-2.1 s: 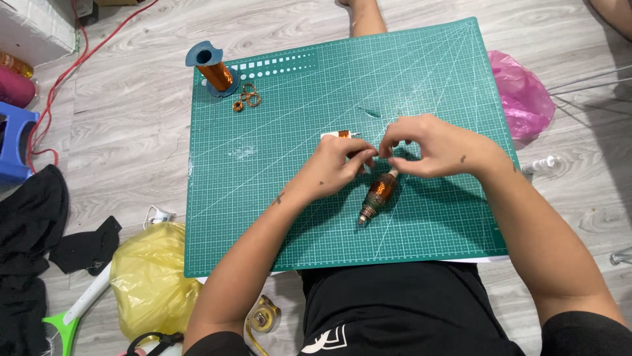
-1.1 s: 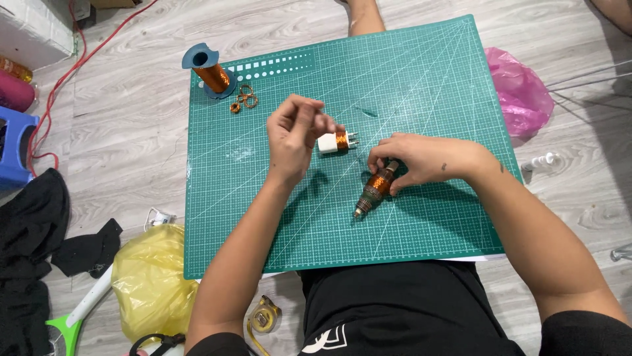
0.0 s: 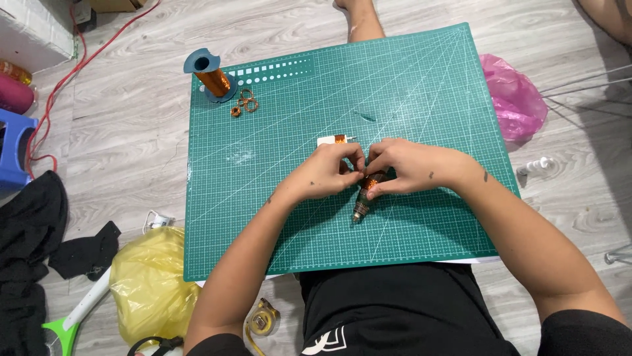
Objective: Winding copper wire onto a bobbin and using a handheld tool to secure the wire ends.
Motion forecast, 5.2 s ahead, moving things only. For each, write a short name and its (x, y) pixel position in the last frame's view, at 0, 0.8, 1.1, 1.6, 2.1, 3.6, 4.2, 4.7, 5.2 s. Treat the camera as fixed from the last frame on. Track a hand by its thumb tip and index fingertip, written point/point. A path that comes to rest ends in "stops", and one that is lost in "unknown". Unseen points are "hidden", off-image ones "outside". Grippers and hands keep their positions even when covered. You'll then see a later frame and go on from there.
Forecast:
copper-wound spark plug tool with pointed tip: (371, 185) (382, 181) (389, 176) (390, 175) (388, 173) (378, 150) (381, 147) (379, 151) (376, 149)
left hand: (359, 176)/(360, 173) (328, 174)/(336, 160) (315, 169)/(321, 152) (303, 175)/(308, 154) (304, 115)/(288, 112) (366, 144)/(368, 149) (369, 162)/(364, 151) (387, 169)/(367, 156) (382, 165)/(365, 149)
right hand: (366, 199)/(372, 183) (369, 181)/(377, 180) (375, 173)/(383, 171) (376, 170)/(380, 169) (376, 170)/(379, 169) (378, 159)/(374, 135) (396, 133)/(395, 129) (392, 144)/(405, 140) (392, 140)/(406, 136)

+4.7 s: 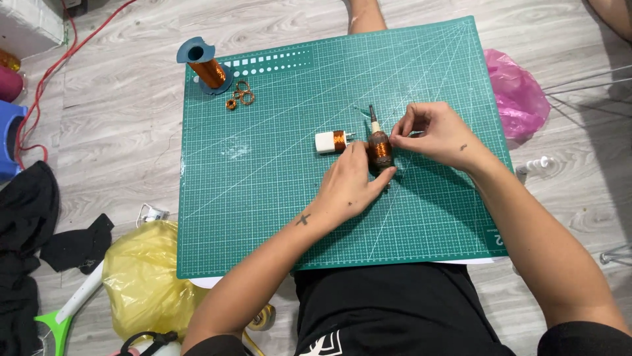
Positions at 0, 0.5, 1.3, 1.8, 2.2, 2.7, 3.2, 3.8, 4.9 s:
copper-wound spark plug tool with pointed tip: (380, 149) (377, 147) (368, 135) (366, 133) (363, 130) (367, 134) (367, 133) (369, 138) (322, 105)
left hand: (388, 168)/(368, 154) (383, 164)/(366, 147) (372, 151)/(364, 122) (370, 152)/(362, 119) (364, 146)/(357, 114) (367, 150)/(357, 122) (367, 150)/(356, 129) (372, 159)/(365, 135) (323, 121)/(314, 86)
right hand: (394, 142)/(407, 138) (394, 138)/(409, 134) (389, 128)/(388, 126) (386, 130)/(383, 131) (388, 128)/(388, 129) (383, 133)/(384, 138) (374, 146)/(385, 127) (364, 140)/(373, 142) (376, 173)/(379, 176)

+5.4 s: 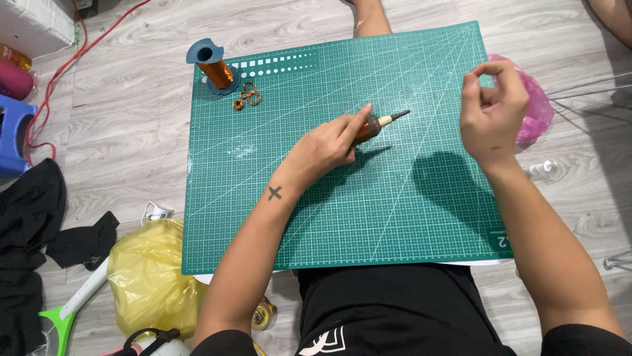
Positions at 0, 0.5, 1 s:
copper-wound spark plug tool with pointed tip: (364, 131) (314, 97) (347, 109)
left hand: (347, 140)/(368, 103) (319, 113)/(313, 74) (342, 124)/(341, 88)
right hand: (467, 76)/(472, 73) (478, 73)/(482, 65) (389, 121)/(393, 111)

